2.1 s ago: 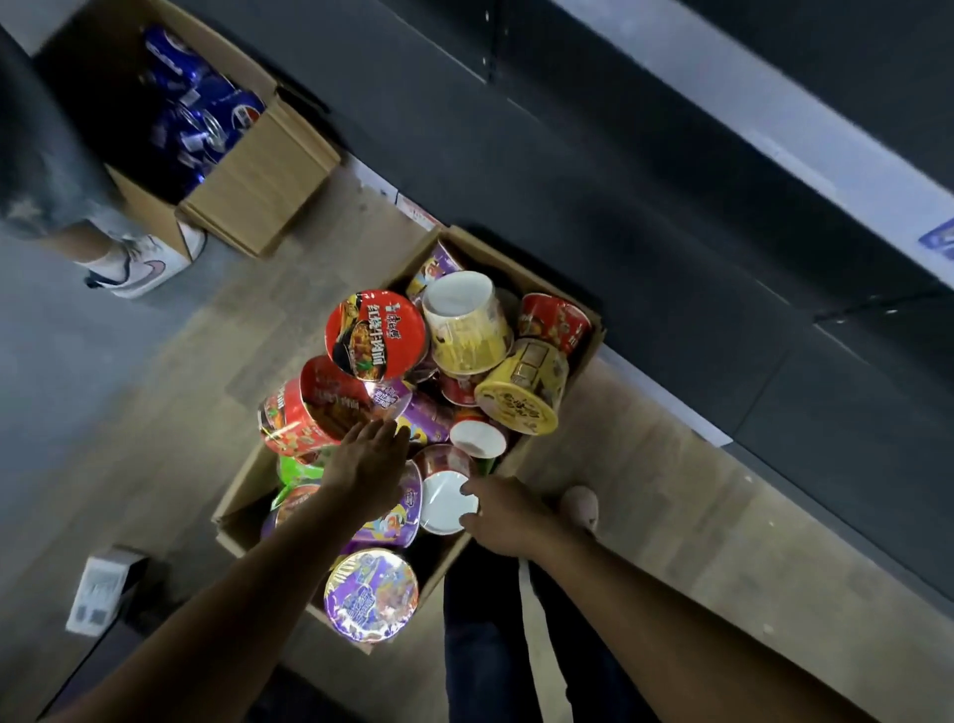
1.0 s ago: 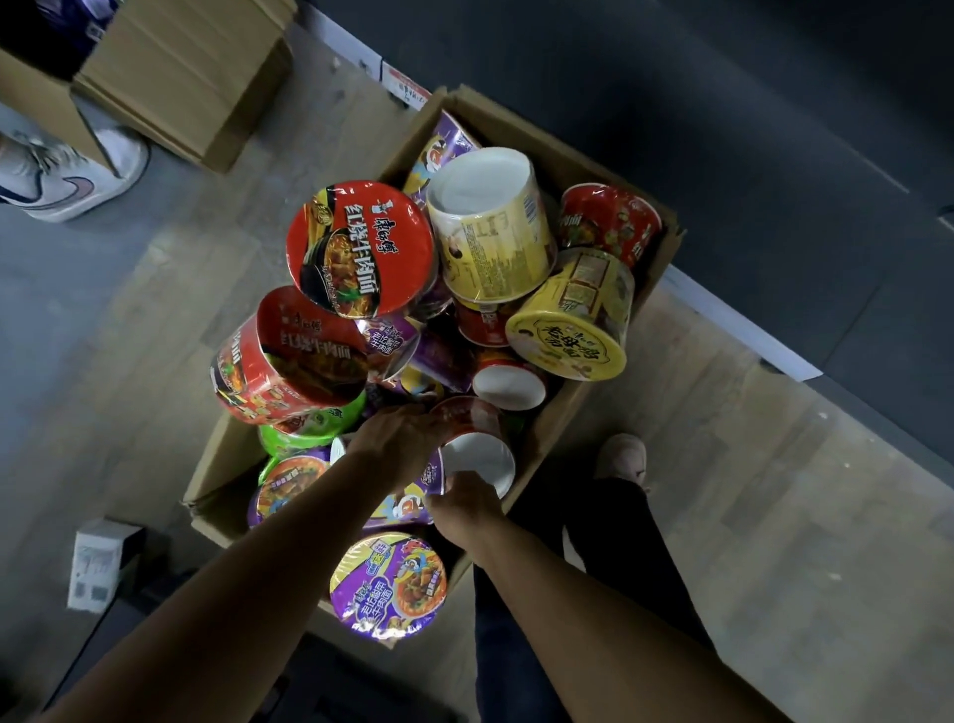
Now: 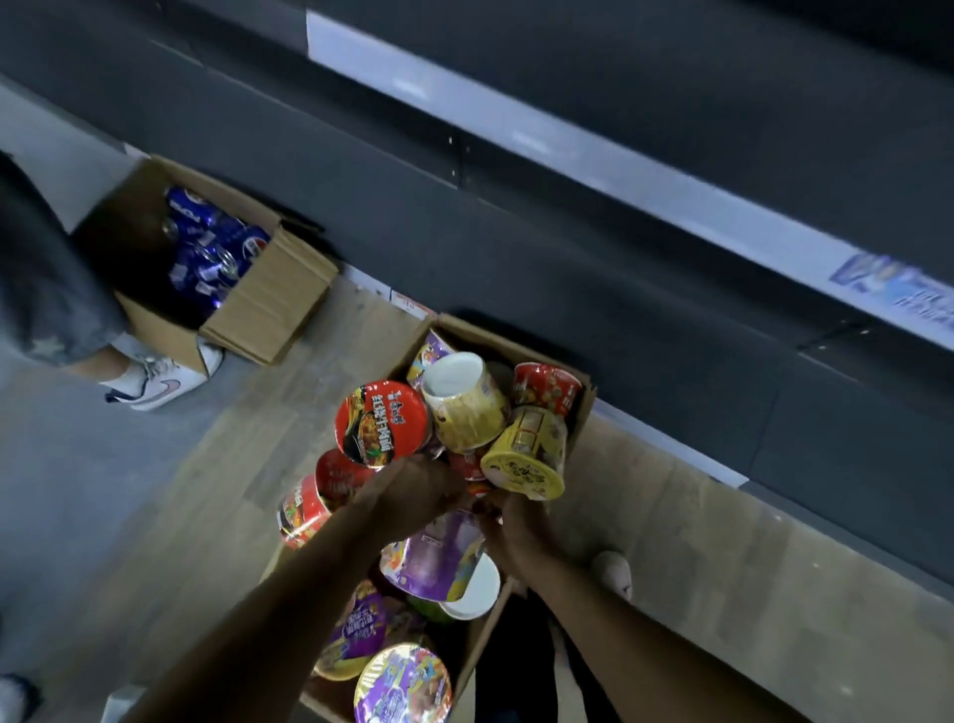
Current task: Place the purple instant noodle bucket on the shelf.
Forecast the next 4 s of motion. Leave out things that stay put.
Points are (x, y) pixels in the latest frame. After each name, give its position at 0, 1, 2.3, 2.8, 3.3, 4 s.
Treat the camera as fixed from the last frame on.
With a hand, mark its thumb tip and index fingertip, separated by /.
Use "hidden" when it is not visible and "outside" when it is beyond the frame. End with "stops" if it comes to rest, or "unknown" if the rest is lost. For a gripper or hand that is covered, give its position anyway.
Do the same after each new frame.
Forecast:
purple instant noodle bucket: (434, 556) (716, 359) hidden hidden hidden hidden
left hand: (461, 495)/(461, 494) (716, 220)/(694, 221) unknown
right hand: (475, 513)/(474, 495) (714, 264)/(672, 253) unknown

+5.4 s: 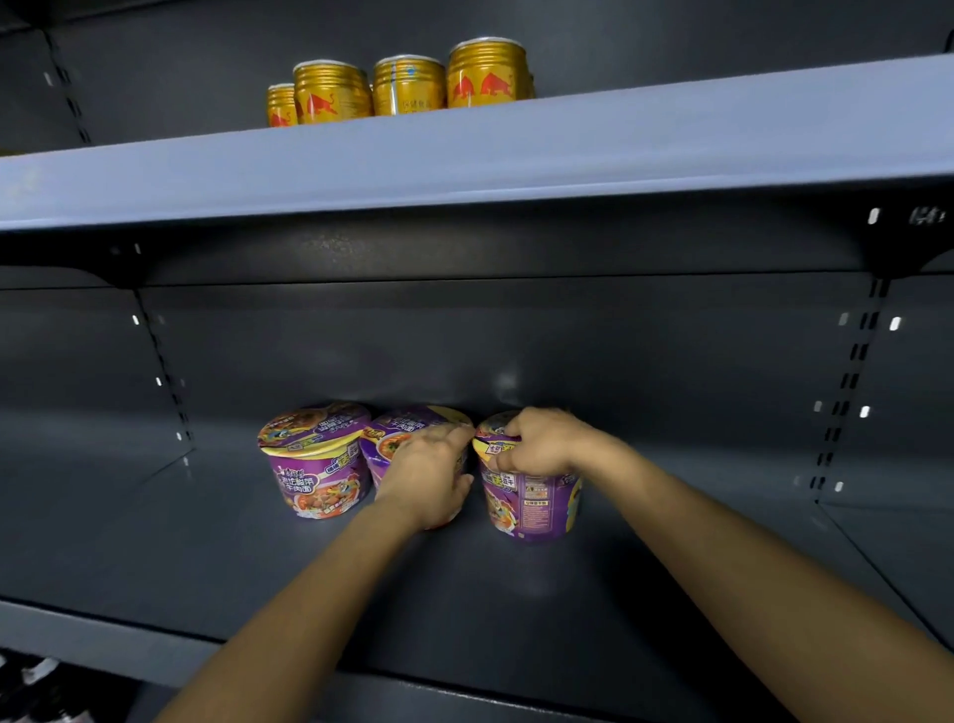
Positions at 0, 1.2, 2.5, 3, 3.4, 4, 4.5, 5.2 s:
left hand: (472, 469)/(473, 417) (467, 474)/(473, 417) (466, 474)/(475, 415) (472, 481)/(474, 416) (471, 490)/(476, 414) (454, 524)/(448, 435) (389, 674)/(377, 547) outside
right hand: (488, 463)/(512, 455) (517, 474)/(488, 446) (512, 477)/(500, 436) (508, 473)/(501, 430) (508, 471)/(506, 421) (530, 509)/(531, 438) (422, 652)/(419, 545) outside

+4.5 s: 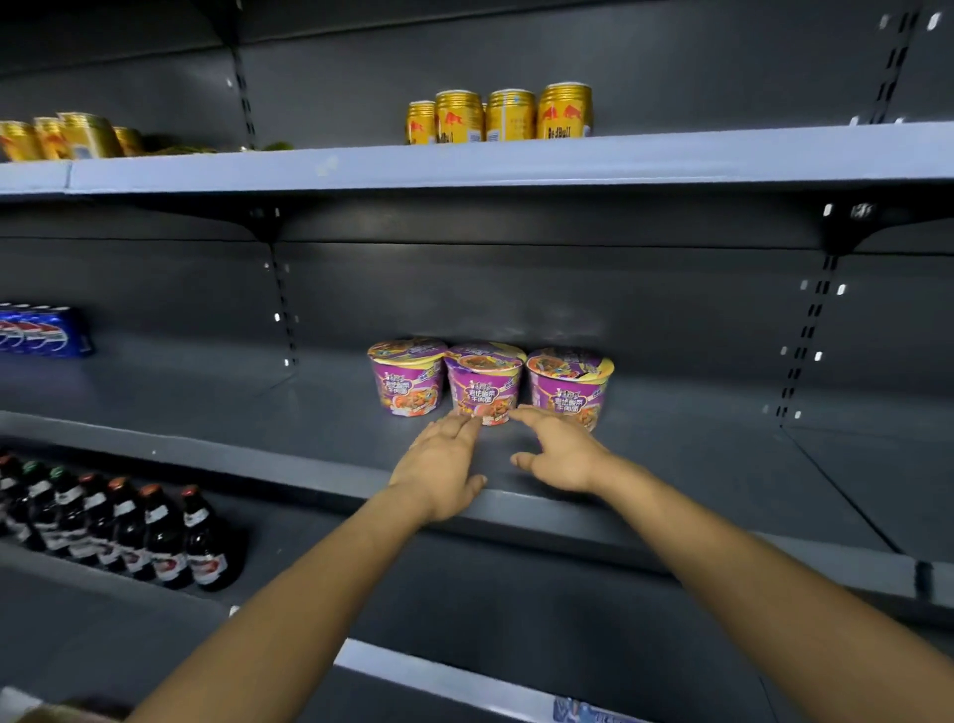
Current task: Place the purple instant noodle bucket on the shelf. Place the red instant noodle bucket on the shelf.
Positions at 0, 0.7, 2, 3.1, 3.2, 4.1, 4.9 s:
left hand: (488, 469)/(479, 402) (379, 687)/(370, 610) outside outside outside outside outside
right hand: (510, 456)/(505, 404) (396, 693)/(397, 624) outside outside outside outside outside

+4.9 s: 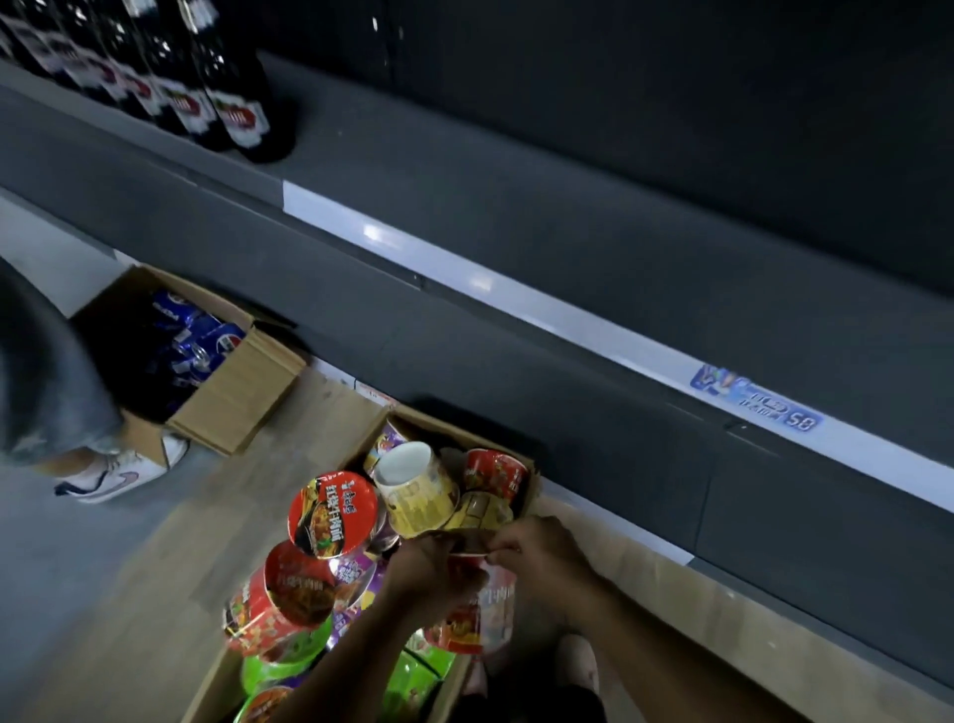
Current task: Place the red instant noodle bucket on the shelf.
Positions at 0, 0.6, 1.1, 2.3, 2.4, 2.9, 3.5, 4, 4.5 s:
red instant noodle bucket: (474, 604) (510, 482) (701, 263) hidden hidden outside outside outside outside
left hand: (483, 574)/(492, 539) (537, 426)/(509, 410) (878, 16)/(662, 144) unknown
right hand: (485, 553)/(482, 556) (544, 419)/(536, 417) (892, 19)/(859, 59) unknown

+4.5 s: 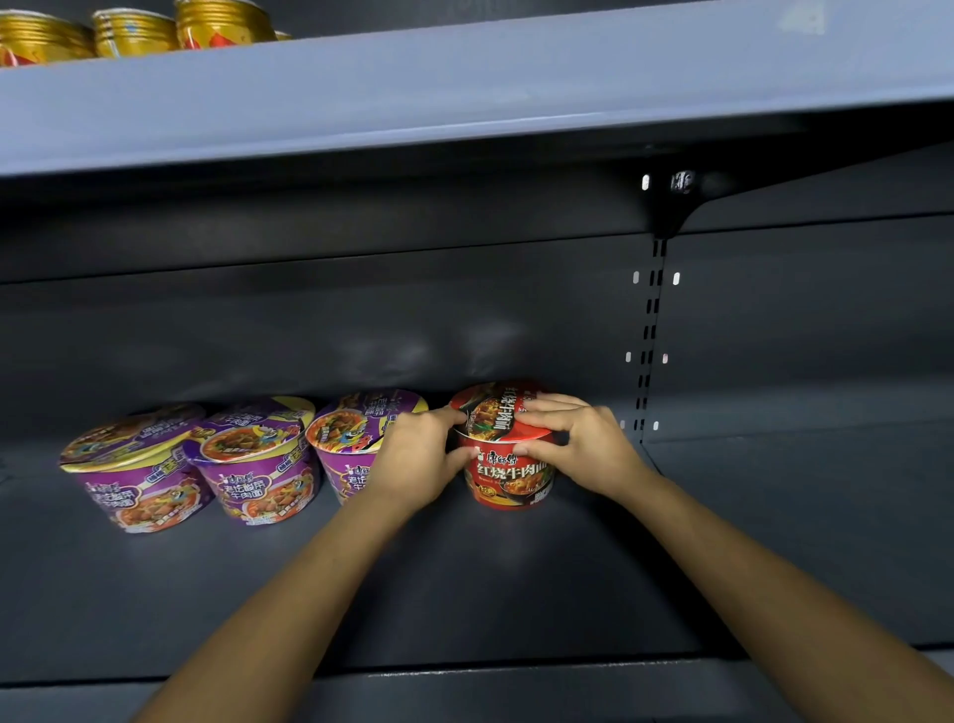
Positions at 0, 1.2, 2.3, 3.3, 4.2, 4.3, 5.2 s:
left hand: (478, 444)/(464, 403) (489, 444)/(463, 403) (329, 543)/(322, 498) outside outside outside unknown
right hand: (514, 450)/(517, 410) (512, 448)/(517, 407) (371, 536)/(367, 480) outside outside outside outside

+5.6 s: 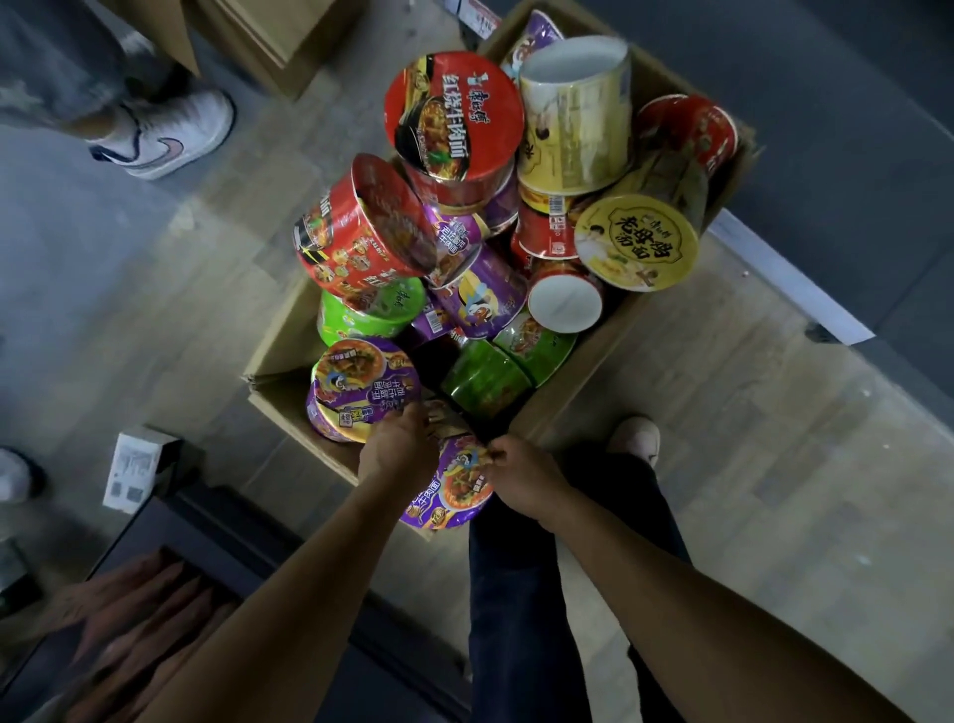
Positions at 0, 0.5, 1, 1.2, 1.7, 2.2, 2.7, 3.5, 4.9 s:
purple instant noodle bucket: (446, 477) (493, 413) (584, 253) (709, 111) hidden hidden hidden hidden hidden
left hand: (433, 429)/(420, 408) (458, 358)/(451, 342) (485, 204)/(477, 227) (494, 127)/(475, 164) unknown
right hand: (479, 466)/(487, 444) (512, 393)/(520, 367) (550, 340)/(542, 258) (573, 371)/(548, 246) unknown

